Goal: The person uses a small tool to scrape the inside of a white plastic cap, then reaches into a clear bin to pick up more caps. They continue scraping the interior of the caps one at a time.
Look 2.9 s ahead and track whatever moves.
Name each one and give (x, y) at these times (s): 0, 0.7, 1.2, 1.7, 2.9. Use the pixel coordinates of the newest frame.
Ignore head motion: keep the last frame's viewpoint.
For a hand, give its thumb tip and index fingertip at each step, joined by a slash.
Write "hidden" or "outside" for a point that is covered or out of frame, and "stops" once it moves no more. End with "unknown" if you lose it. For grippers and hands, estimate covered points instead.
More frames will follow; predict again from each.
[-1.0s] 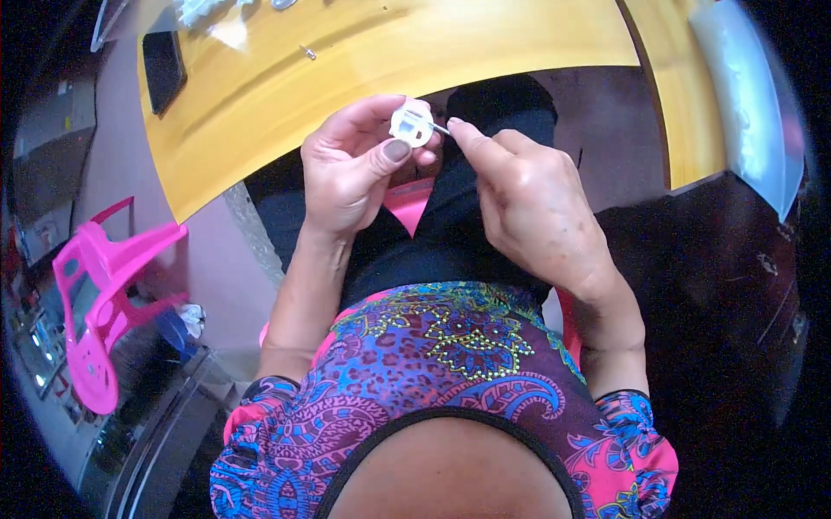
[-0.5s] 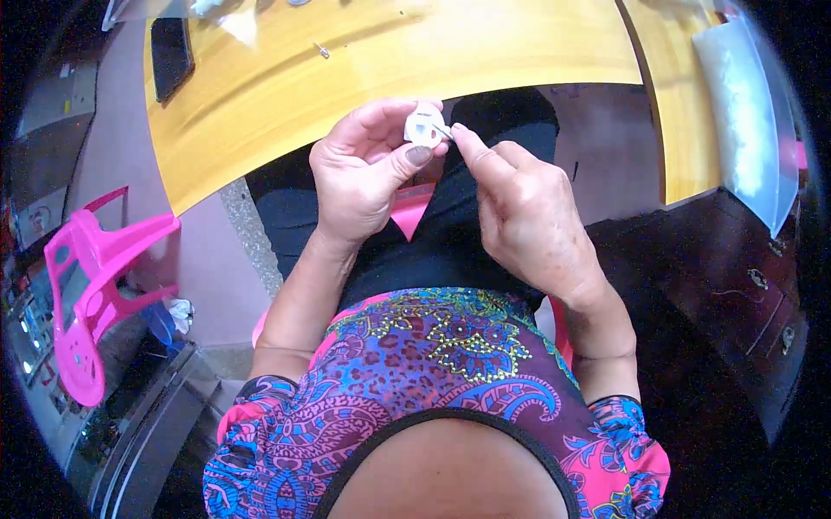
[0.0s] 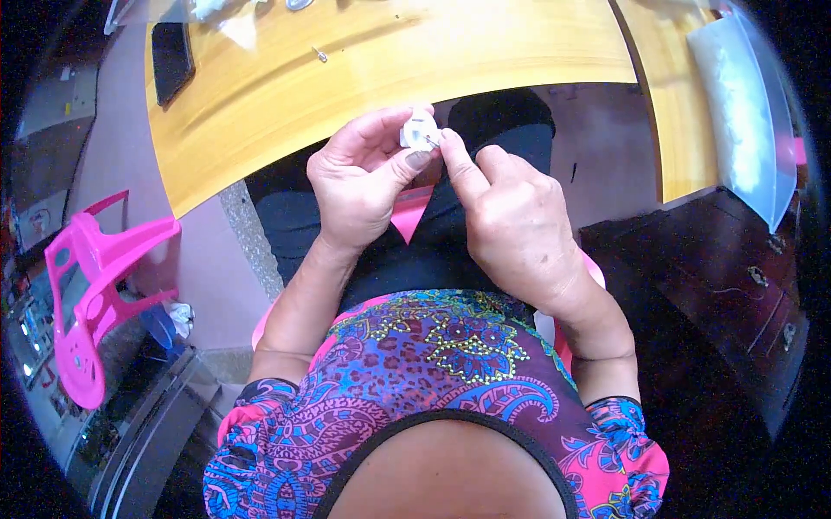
white plastic cap: (419, 132) (417, 139) (418, 143) (432, 148) (419, 139)
small metal tool with yellow handle: (436, 144) (444, 147) (474, 158) (474, 163) (440, 144)
left hand: (424, 152)/(410, 109) (402, 148)/(418, 116) (403, 153)/(421, 117) (426, 156)/(435, 126) (401, 151)/(417, 118)
right hand: (483, 193)/(454, 136) (493, 188)/(464, 135) (476, 190)/(453, 138) (458, 185)/(470, 161) (493, 189)/(464, 136)

